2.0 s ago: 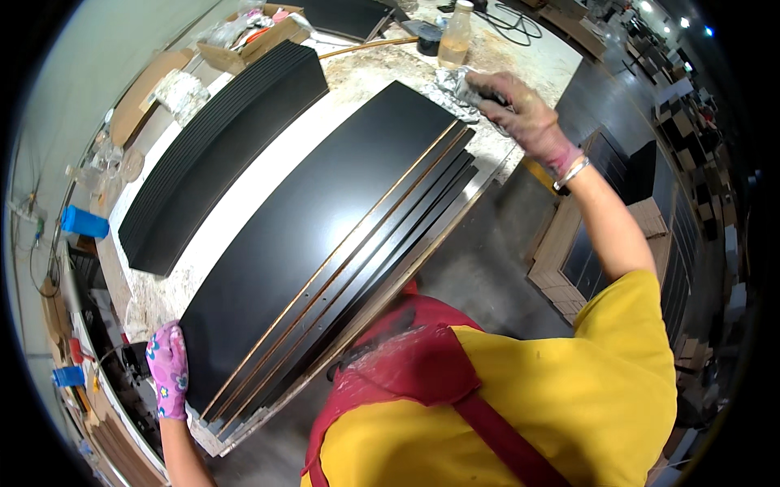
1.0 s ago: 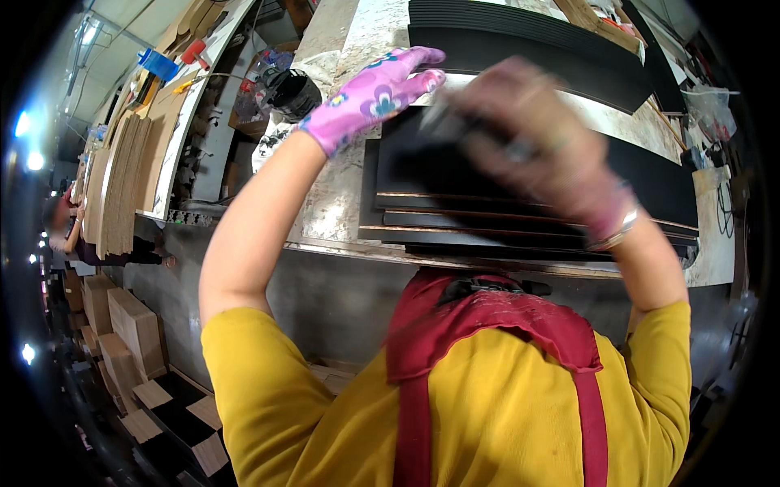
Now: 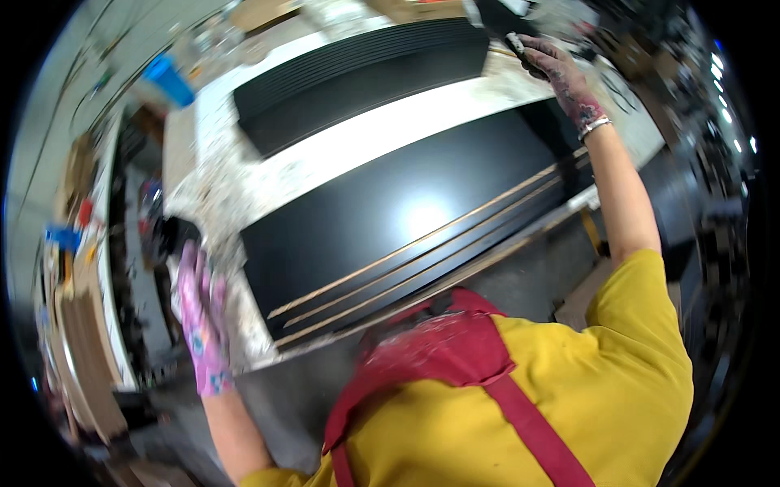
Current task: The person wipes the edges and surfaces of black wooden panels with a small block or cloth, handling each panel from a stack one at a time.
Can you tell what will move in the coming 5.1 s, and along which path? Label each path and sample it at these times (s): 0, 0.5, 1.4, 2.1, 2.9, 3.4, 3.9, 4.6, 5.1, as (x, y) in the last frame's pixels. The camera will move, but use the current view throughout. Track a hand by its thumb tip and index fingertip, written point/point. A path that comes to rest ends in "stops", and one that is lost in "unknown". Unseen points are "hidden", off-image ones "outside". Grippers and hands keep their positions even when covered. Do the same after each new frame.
small sanding block: (525, 55) (567, 102) hidden (572, 120) (597, 131) (615, 140) (573, 93) (608, 136) (263, 274)
black wooden panel: (408, 201) (426, 179) (397, 234) stops
black wooden panel: (372, 91) (372, 91) (372, 91) (376, 86) (374, 94) (404, 47) (449, 148) (407, 178) (414, 162)
left hand: (185, 274)/(188, 249) (215, 269)/(219, 265) (350, 84)/(335, 53) (344, 102)/(338, 67) (344, 107)/(341, 91) (334, 25)/(308, 29) (412, 142)/(403, 121) (325, 181)/(313, 166) (297, 201)/(287, 186)
right hand: (526, 51)/(516, 41) (578, 113)/(571, 100) (530, 184)/(516, 167) (583, 132)/(570, 116) (618, 142)/(597, 122) (630, 146)/(619, 134) (576, 95)/(569, 90) (612, 150)/(606, 123) (300, 268)/(258, 272)

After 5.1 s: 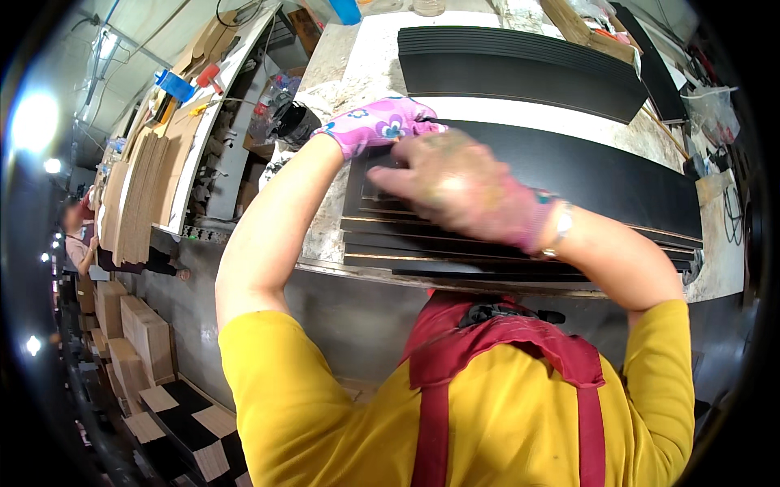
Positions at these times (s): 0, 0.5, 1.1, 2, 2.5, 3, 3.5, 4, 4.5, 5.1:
small sanding block: (380, 178) (508, 195) (695, 233) (656, 223) (697, 236) (712, 249) (705, 255) (670, 247) (566, 223) (463, 76)
black wooden panel: (542, 170) (529, 164) (560, 185) (615, 192) (621, 195) (625, 196) (629, 202) (598, 191) (544, 178) (483, 164)
left hand: (435, 141)/(430, 127) (450, 130)/(433, 127) (386, 117)/(379, 120) (535, 140)/(532, 127) (521, 136)/(519, 125) (518, 133)/(519, 122) (524, 134)/(525, 124) (462, 127)/(461, 114) (432, 132)/(427, 122) (421, 134)/(419, 93)
right hand: (414, 191)/(378, 173) (526, 209)/(509, 185) (696, 245)/(693, 231) (659, 243)/(651, 223) (696, 252)/(693, 237) (707, 258)/(716, 237) (699, 260)/(709, 250) (662, 255)/(676, 238) (566, 242)/(575, 211) (475, 100)/(462, 64)

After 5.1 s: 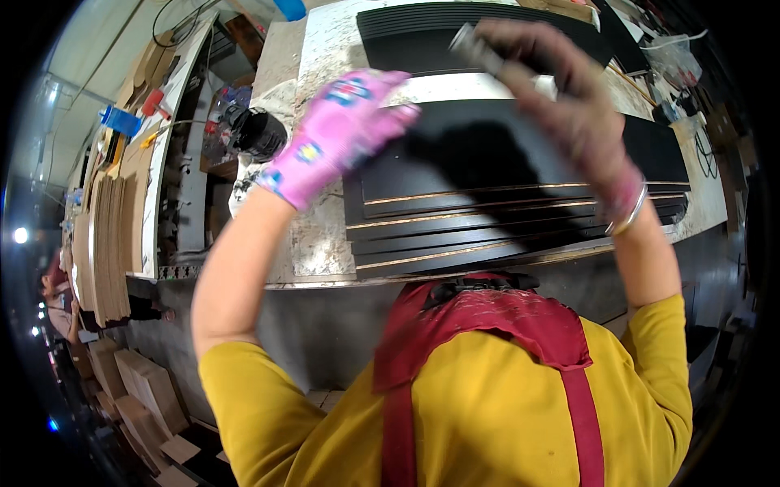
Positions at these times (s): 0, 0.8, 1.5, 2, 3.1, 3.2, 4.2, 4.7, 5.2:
small sanding block: (478, 49) (347, 160) (682, 146) (676, 156) (650, 184) (649, 181) hidden hidden hidden
black wooden panel: (512, 146) (534, 146) (568, 151) (573, 162) (545, 170) (545, 170) (556, 124) (518, 87) (502, 111)
left hand: (418, 119)/(402, 74) (517, 218)/(499, 160) (444, 131)/(433, 104) (304, 129)/(297, 110) (278, 158)/(283, 160) (283, 167)/(285, 166) (285, 208)/(253, 177) (249, 134)/(231, 126) (334, 99)/(330, 108)
right hand: (495, 76)/(473, 35) (367, 171)/(353, 169) (688, 156)/(687, 139) (682, 178)/(684, 155) (648, 180)/(650, 182) (646, 181)/(649, 181) (683, 145)/(682, 115) (629, 94)/(622, 74) (625, 113)/(615, 108)

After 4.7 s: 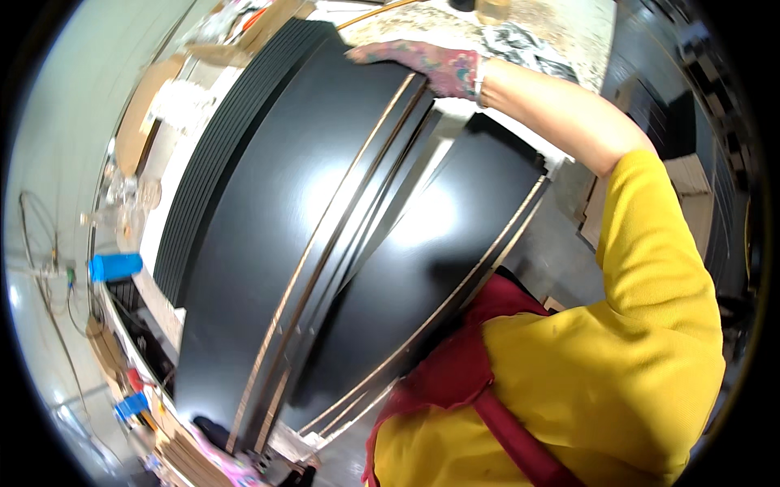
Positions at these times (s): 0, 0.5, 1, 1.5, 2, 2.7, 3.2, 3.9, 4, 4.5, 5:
small sanding block: hidden hidden hidden hidden hidden (516, 101) (503, 93) (537, 94) (530, 104) (522, 115) (543, 116)
black wooden panel: (278, 225) (299, 228) (278, 246) (294, 243) (302, 275) (328, 217) stops
black wooden panel: (258, 161) (258, 161) (258, 161) (258, 161) (258, 161) (258, 161) (258, 161) (267, 146) (265, 147) (268, 152) (278, 156)
left hand: (206, 428)/(194, 418) (212, 346)/(219, 339) (213, 312)/(212, 309) (220, 303)/(227, 291) (227, 313)/(229, 306) (225, 241)/(192, 211) (219, 233)/(188, 223) (229, 229)/(207, 212) (228, 228)/(205, 209) (236, 234)/(207, 197) (243, 217)/(229, 199)
right hand: (377, 70)/(348, 55) (413, 63)/(401, 63) (322, 133)/(305, 114) (306, 136)/(302, 138) (322, 145)/(321, 129) (516, 112)/(518, 101) (507, 97)/(505, 88) (547, 112)/(527, 79) (560, 110)/(525, 83) (535, 125)/(526, 84) (556, 121)/(537, 98)

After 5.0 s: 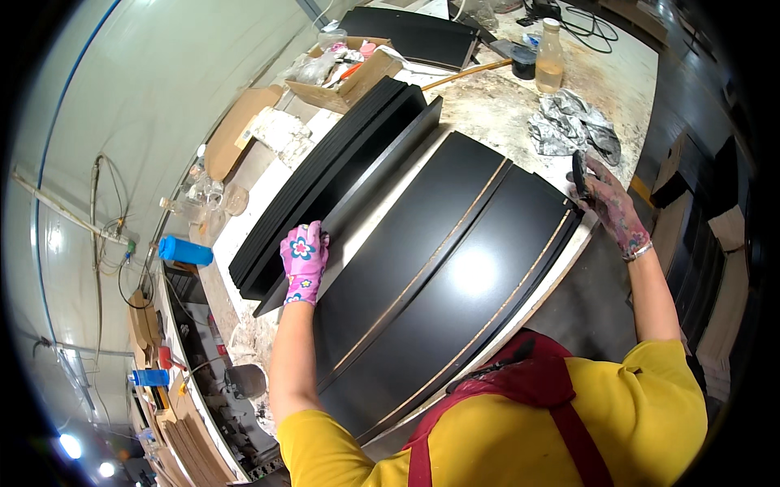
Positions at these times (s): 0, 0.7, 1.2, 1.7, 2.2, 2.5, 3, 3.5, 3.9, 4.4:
small sanding block: (580, 174) (618, 167) (525, 133) (595, 177) (576, 164) (552, 187) (523, 230) (438, 324) (351, 401) (364, 392)
black wooden panel: (360, 195) (390, 244) (445, 262) (446, 263) (441, 277) (440, 282) (428, 284) (413, 300) (410, 293) (401, 300)
left hand: (323, 238)/(315, 220) (329, 290)/(325, 289) (422, 318)/(422, 280) (412, 316)/(406, 277) (354, 334)/(350, 304) (354, 336)/(350, 305) (359, 330)/(354, 300) (327, 347)/(317, 320) stops
right hand: (588, 178)/(577, 159) (626, 172)/(615, 158) (534, 144)/(523, 127) (607, 192)/(591, 165) (584, 173)/(564, 159) (570, 183)/(549, 178) (546, 222)/(518, 226) (466, 309)/(432, 318) (372, 392)/(347, 396) (387, 387)/(359, 388)

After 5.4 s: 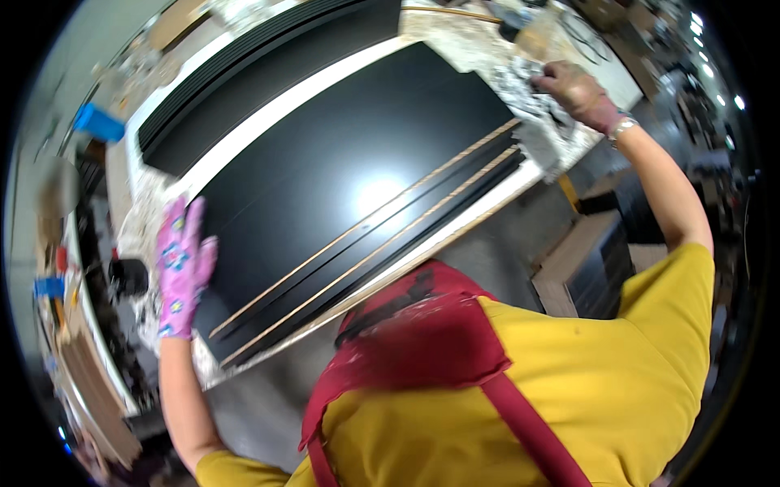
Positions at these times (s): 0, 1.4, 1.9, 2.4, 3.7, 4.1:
small sanding block: (536, 82) (216, 341) (252, 317) (514, 141) (476, 49) (482, 65)
black wooden panel: (341, 189) (308, 201) (338, 192) (357, 179) (312, 131) (312, 131)
black wooden panel: (268, 79) (268, 79) (268, 79) (268, 79) (268, 79) (307, 66)
left hand: (205, 244)/(198, 202) (225, 227)/(218, 196) (282, 205)/(278, 164) (276, 207)/(278, 170) (203, 121)/(188, 95) (270, 96)/(252, 82)
right hand: (547, 91)/(533, 79) (242, 340)/(215, 339) (281, 320)/(250, 316) (528, 149)/(513, 138) (478, 55)/(478, 43) (491, 79)/(489, 63)

